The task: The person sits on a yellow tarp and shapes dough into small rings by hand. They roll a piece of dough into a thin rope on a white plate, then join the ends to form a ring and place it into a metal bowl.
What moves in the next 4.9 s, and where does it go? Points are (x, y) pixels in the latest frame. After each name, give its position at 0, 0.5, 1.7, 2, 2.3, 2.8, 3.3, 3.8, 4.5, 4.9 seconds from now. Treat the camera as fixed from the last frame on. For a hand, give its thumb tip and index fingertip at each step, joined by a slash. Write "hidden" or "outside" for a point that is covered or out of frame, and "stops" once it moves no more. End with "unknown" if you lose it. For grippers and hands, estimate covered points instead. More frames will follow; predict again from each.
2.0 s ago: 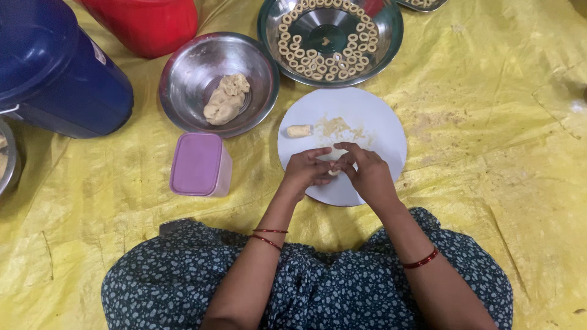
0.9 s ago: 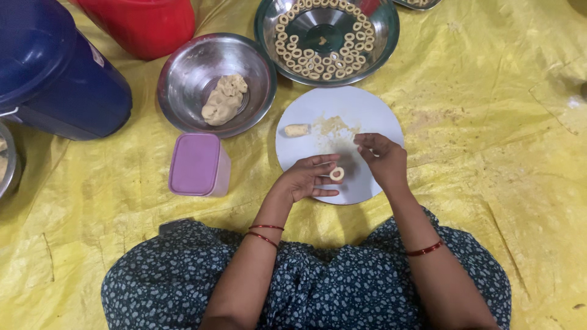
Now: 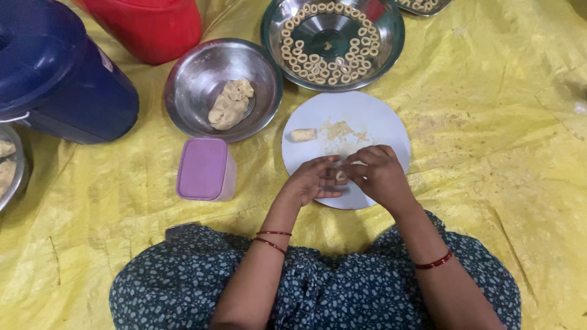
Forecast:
small dough ring: (340, 175) (348, 151) (338, 55) hidden hidden hidden hidden hidden hidden hidden
thick dough roll: (304, 135) (304, 135) (304, 135) (304, 135) (303, 135) hidden hidden hidden (341, 156) (348, 128)
left hand: (332, 160)/(338, 159) (328, 155)/(332, 146) (312, 154)/(316, 147) (297, 150)/(299, 143) (288, 146)/(287, 137) (286, 145)/(288, 137) (292, 143)/(296, 138) (315, 150)/(315, 140) (311, 143)/(316, 136) (310, 142)/(314, 135)
right hand: (351, 175)/(345, 170) (356, 153)/(356, 145) (349, 58)/(342, 53) (347, 75)/(339, 67) (313, 148)/(307, 132) (354, 180)/(362, 150) (338, 129)/(365, 98) (343, 116)/(367, 87) (337, 170)/(352, 133) (359, 115)/(371, 92)

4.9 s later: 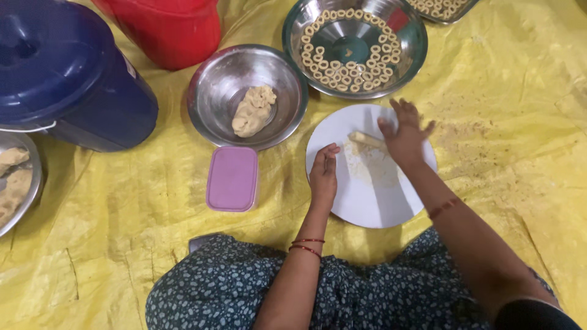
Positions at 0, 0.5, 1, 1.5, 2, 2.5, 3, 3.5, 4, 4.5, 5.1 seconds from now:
thick dough roll: (369, 140) (375, 139) (375, 139) (376, 140) (374, 158) (372, 177) (366, 141) (359, 170) (361, 172) (363, 132) (365, 168)
left hand: (331, 154)/(334, 147) (333, 154)/(337, 146) (333, 155)/(337, 145) (334, 155)/(337, 146) (322, 148)/(325, 141) (327, 170)/(305, 167) (322, 178)/(303, 167) (324, 179)/(302, 163) (322, 174)/(315, 153) (325, 175)/(315, 151) (391, 180)/(379, 143)
right hand: (378, 127)/(391, 105) (381, 183)/(382, 180) (401, 176)/(391, 162) (411, 163)/(399, 149) (356, 119)/(378, 89) (343, 216)/(352, 175) (364, 138)/(391, 113) (353, 192)/(373, 158) (350, 200)/(372, 166) (361, 135)/(387, 107) (483, 150)/(462, 143)

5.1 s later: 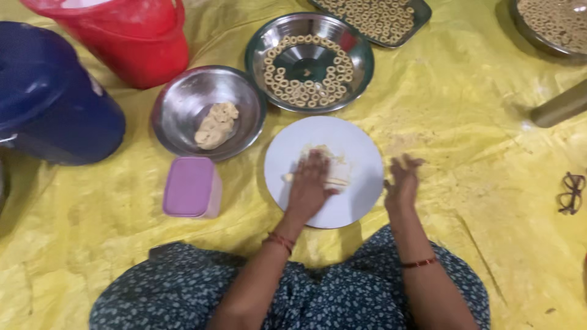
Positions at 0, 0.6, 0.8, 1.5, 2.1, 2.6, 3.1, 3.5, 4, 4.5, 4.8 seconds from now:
thick dough roll: (315, 180) (318, 192) (317, 183) (315, 185) (325, 171) (315, 170) (309, 169) stops
left hand: (339, 190)/(327, 156) (341, 215)/(326, 181) (339, 185)/(320, 159) (341, 191)/(324, 162) (324, 167)/(314, 141) (298, 195)/(286, 165) (302, 190)/(293, 161) stops
right hand: (420, 159)/(405, 154) (408, 149)/(386, 142) (408, 149)/(386, 142) (404, 146)/(381, 142) (394, 148)/(376, 144) (359, 169)/(368, 151) (318, 194)/(338, 164) (318, 189)/(338, 157) (311, 191)/(328, 157) (311, 196)/(335, 165) (315, 184)/(342, 151)

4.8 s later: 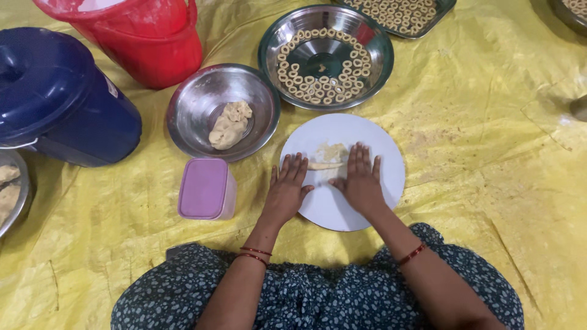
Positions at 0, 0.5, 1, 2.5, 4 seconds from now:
thick dough roll: (321, 166) (317, 167) (319, 168) (315, 156) (320, 149)
left hand: (312, 187)/(304, 158) (312, 188)/(304, 159) (310, 188)/(310, 163) (317, 193)/(315, 165) (305, 180)/(314, 159)
right hand: (326, 181)/(354, 146) (332, 180)/(360, 146) (331, 189)/(357, 154) (325, 215)/(341, 178) (347, 201)/(366, 166)

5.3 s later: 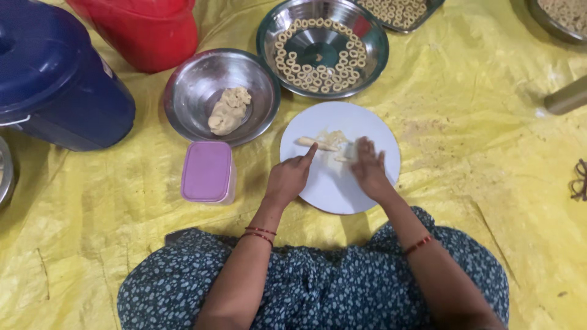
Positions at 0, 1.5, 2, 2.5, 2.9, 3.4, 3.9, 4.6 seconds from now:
thin dough strip: (347, 159) (359, 154) (354, 154) (345, 151) (344, 151) (347, 151) (345, 151) (346, 146)
left hand: (304, 167)/(314, 144) (341, 160)/(346, 145) (323, 184)/(330, 176) (322, 179)/(332, 167) stops
right hand: (350, 161)/(365, 137) (386, 146)/(379, 138) (374, 159)/(374, 156) (360, 160)/(354, 155) (358, 166)/(354, 145) (374, 167)/(374, 148) (351, 174)/(362, 151) (335, 175)/(356, 141)

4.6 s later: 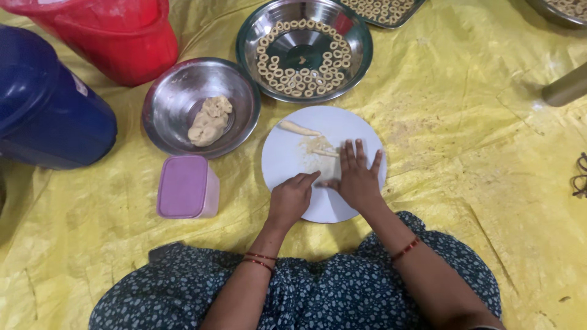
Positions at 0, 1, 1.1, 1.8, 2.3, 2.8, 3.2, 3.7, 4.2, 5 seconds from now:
thin dough strip: (331, 154) (331, 156) (331, 153) (328, 165) (325, 165) (327, 164) (328, 162) (327, 162) (328, 160) (326, 156)
right hand: (324, 182)/(345, 146) (324, 184)/(350, 149) (324, 181)/(350, 144) (327, 201)/(343, 165) (323, 201)/(340, 163) (327, 196)/(349, 161) (331, 192)/(349, 157) (335, 188)/(353, 154) (337, 189)/(353, 155) (325, 183)/(341, 150)

